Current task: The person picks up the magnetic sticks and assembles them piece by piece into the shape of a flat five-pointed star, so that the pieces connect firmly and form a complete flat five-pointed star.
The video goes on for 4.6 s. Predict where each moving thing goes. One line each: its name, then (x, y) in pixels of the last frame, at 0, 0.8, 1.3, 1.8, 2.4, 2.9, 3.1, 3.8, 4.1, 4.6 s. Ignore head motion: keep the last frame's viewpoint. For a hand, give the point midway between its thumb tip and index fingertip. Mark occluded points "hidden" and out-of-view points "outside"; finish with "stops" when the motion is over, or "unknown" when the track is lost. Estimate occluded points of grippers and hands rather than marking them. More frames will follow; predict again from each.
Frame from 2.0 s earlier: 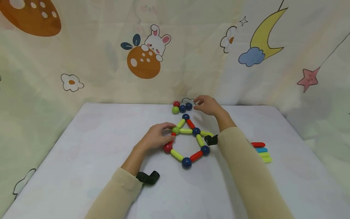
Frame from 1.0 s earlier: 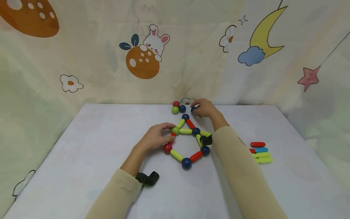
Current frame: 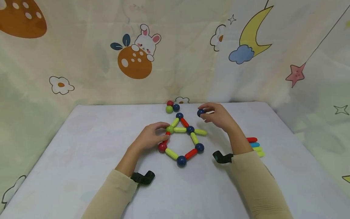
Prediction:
dark blue magnetic ball: (201, 113) (212, 127) (215, 135) (213, 136) (211, 133) (211, 134) (211, 134) (211, 134) hidden hidden
red magnetic stick: (251, 140) (251, 140) (251, 140) (251, 140) (251, 140) (251, 140) (251, 140) (224, 133) (210, 139) (208, 141)
right hand: (201, 112) (212, 127) (215, 135) (213, 137) (211, 134) (237, 130) (249, 136) (224, 136) (211, 142) (208, 144)

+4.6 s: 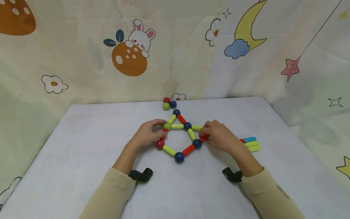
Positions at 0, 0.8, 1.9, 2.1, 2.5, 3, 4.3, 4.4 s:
dark blue magnetic ball: hidden (208, 129) (205, 121) (204, 121) (201, 120) (185, 116) (171, 114) (171, 114)
red magnetic stick: (205, 137) (204, 138) (202, 129) (203, 129) (200, 128) (189, 124) (176, 121) (176, 121)
right hand: (205, 140) (209, 132) (208, 123) (208, 123) (203, 135) (194, 131) (223, 126) (231, 129)

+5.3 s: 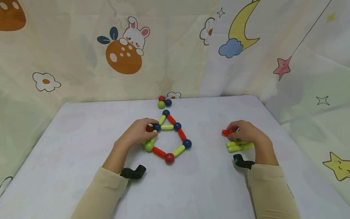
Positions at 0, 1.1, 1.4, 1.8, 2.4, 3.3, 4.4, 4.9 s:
red magnetic stick: (227, 133) (187, 127) stops
light blue magnetic stick: (241, 137) (241, 137) (241, 137) (241, 137) (241, 137) (212, 130) (194, 136) (192, 136)
right hand: (229, 135) (189, 129) (191, 128) (212, 124) (238, 130) (212, 132) (195, 136) (195, 130)

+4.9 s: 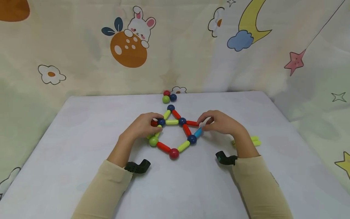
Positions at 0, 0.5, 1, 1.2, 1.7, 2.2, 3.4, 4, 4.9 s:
magnetic stick and ball frame: (173, 134) (173, 134) (173, 134) (173, 134) (173, 134) (173, 134) (173, 134) (173, 134) (181, 139)
dark blue magnetic ball: (171, 108) (171, 108) (171, 108) (171, 108) (171, 108) (171, 108) (171, 108) (171, 108) (155, 120)
red magnetic stick: (176, 114) (176, 114) (176, 114) (176, 114) (176, 114) (176, 114) (176, 114) (176, 114) (165, 122)
red magnetic stick: (192, 123) (192, 123) (192, 123) (192, 123) (192, 123) (192, 123) (192, 123) (192, 123) (183, 117)
light blue magnetic stick: (198, 133) (199, 134) (199, 134) (199, 134) (199, 134) (199, 134) (199, 134) (198, 133) (193, 120)
dark blue magnetic ball: (173, 97) (173, 97) (173, 98) (173, 98) (180, 97) (195, 99) (206, 127) (203, 125) (189, 112)
left hand: (163, 124) (164, 125) (164, 124) (164, 124) (164, 125) (164, 126) (164, 125) (164, 125) (161, 139)
right hand: (200, 126) (184, 96) (173, 95) (173, 98) (180, 95) (197, 97) (206, 125) (203, 124) (195, 115)

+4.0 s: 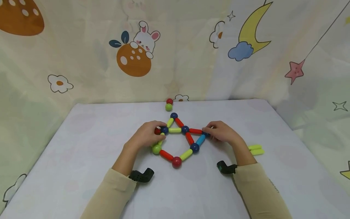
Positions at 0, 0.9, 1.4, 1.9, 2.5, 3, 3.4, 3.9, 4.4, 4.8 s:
magnetic stick and ball frame: (176, 142) (184, 146) (186, 145) (183, 144) (183, 144) (178, 142) stops
dark blue magnetic ball: (174, 116) (158, 126) hidden hidden hidden hidden hidden hidden hidden hidden
red magnetic stick: (179, 122) (168, 129) (169, 130) (165, 131) (162, 131) (160, 131) stops
red magnetic stick: (195, 131) (186, 124) (185, 123) (178, 123) (178, 123) (172, 121) stops
light blue magnetic stick: (201, 140) (195, 127) (195, 125) (188, 124) (188, 124) (182, 121) stops
dark blue magnetic ball: (206, 132) (192, 119) (191, 118) (183, 116) (183, 116) (177, 114) stops
lime green magnetic stick: (244, 148) (244, 148) (244, 148) (244, 148) (244, 148) (242, 148) (239, 142) (227, 130) (202, 128) (197, 130)
left hand: (167, 132) (164, 145) (175, 135) (171, 138) (172, 138) (166, 136) stops
right hand: (205, 131) (197, 122) (200, 129) (198, 128) (231, 128) (244, 147) (242, 145) (229, 133) (205, 130) (200, 132)

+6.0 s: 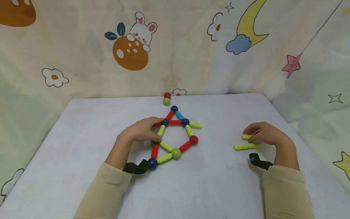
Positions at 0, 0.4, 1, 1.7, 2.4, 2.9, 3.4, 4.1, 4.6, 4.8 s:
lime green magnetic stick: (248, 137) (242, 132) (219, 132) (203, 135) stops
lime green magnetic ball: (167, 102) (167, 102) (167, 102) (167, 102) (167, 102) (167, 102) (166, 102) (165, 103) (177, 92) (188, 98)
right hand: (248, 137) (241, 134) (220, 134) (203, 135) (191, 113) (171, 99) (167, 101) (165, 101) (177, 91) (188, 96)

